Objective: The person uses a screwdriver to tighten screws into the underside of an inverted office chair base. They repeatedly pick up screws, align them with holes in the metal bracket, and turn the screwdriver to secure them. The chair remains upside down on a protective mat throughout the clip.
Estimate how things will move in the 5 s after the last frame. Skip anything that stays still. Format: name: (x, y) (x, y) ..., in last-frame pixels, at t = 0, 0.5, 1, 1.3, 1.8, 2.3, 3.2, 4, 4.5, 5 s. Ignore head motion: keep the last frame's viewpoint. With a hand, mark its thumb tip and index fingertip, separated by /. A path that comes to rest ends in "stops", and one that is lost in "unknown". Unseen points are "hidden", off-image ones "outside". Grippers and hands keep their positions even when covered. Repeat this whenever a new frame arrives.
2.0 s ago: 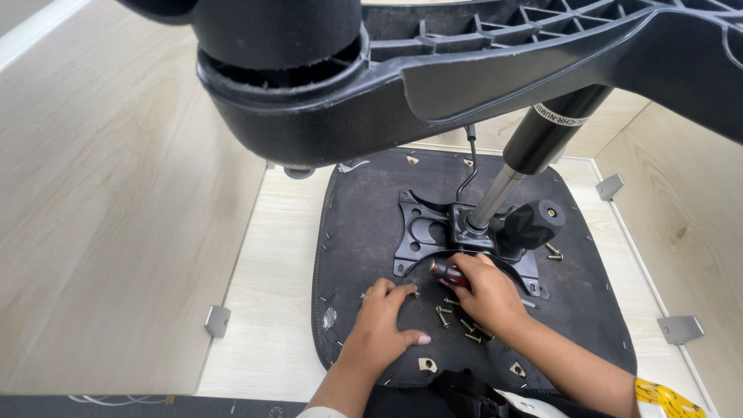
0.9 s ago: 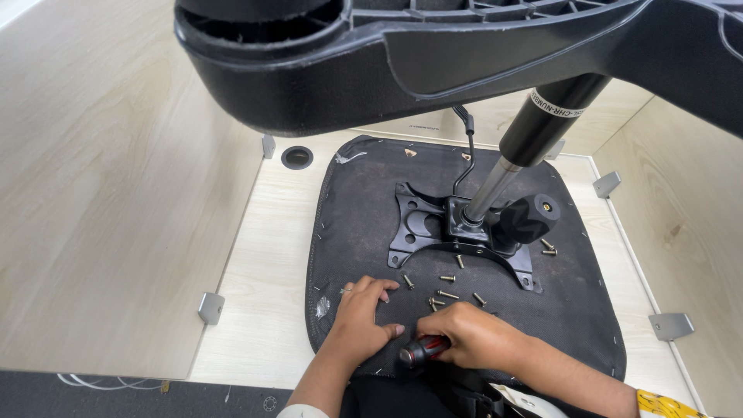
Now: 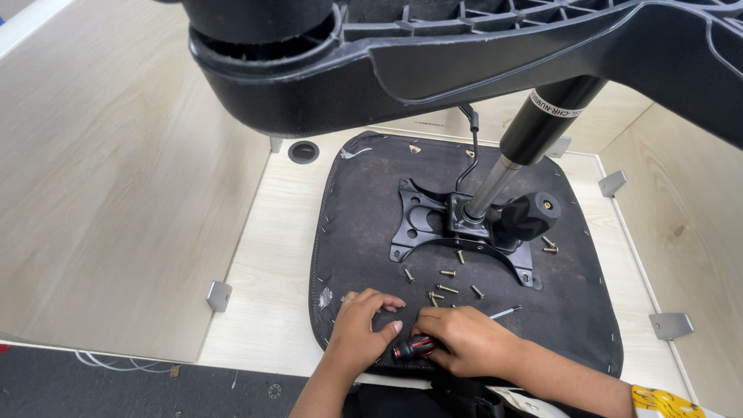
red and black screwdriver: (427, 345) (431, 343) (428, 335) (423, 334) (426, 332) (422, 331) (435, 325) (439, 325) (440, 331) (447, 312)
left hand: (399, 327)/(400, 305) (399, 323)/(400, 305) (398, 316)/(402, 301) (395, 315)/(401, 301) (392, 322)/(402, 306) (392, 318)/(402, 302) (402, 352)/(403, 328) (419, 352)/(404, 326) (427, 357)/(413, 327) (431, 354)/(424, 330)
right hand: (433, 356)/(418, 335) (431, 360)/(421, 336) (424, 349)/(424, 332) (412, 357)/(424, 332) (437, 341)/(422, 326) (424, 344)/(415, 324) (428, 343)/(424, 327) (437, 342)/(438, 329) (436, 349)/(436, 331) (437, 327)/(440, 311)

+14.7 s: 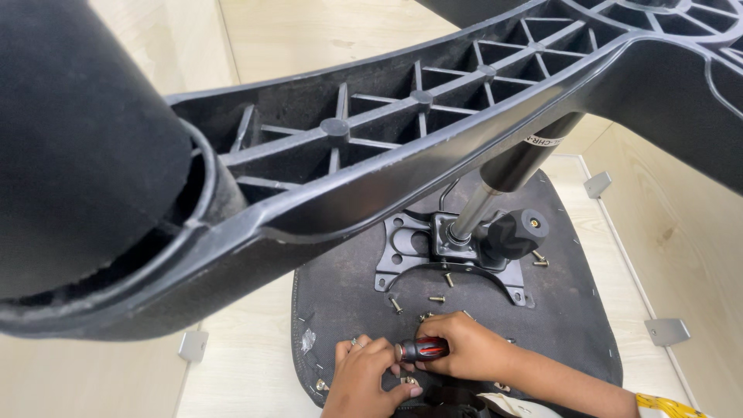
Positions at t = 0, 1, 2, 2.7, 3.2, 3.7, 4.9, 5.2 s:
red and black screwdriver: (434, 348) (436, 348) (438, 346) (424, 383) (424, 383) (424, 385) (420, 378) (420, 377)
left hand: (415, 394)/(408, 366) (422, 407)/(408, 376) (410, 396)/(394, 366) (392, 330)/(394, 320) (395, 337)/(399, 327) stops
right hand: (425, 366)/(425, 350) (430, 367)/(427, 350) (423, 367)/(432, 351) (428, 394)/(413, 381) (435, 392)/(416, 382) (432, 397)/(414, 386) (415, 412)/(414, 375) (412, 402)/(413, 381)

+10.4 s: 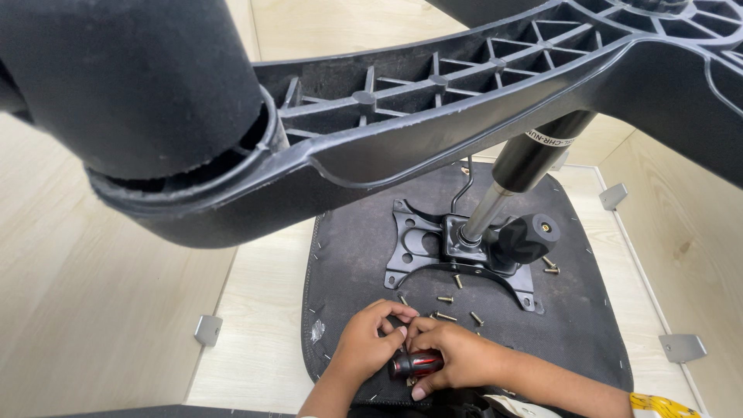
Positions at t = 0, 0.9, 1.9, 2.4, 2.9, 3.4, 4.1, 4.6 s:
red and black screwdriver: (428, 362) (427, 367) (460, 307) (464, 315) (457, 321) (454, 328) stops
left hand: (403, 334)/(413, 315) (402, 334)/(413, 318) (416, 399)/(404, 367) (426, 408)/(403, 372) (420, 395)/(409, 373) stops
right hand: (421, 398)/(419, 371) (415, 400)/(407, 373) (434, 310)/(444, 319) (436, 319)/(451, 325) (430, 329)/(450, 335) (424, 339)/(439, 338) (419, 345)/(435, 337) (422, 339)/(437, 336)

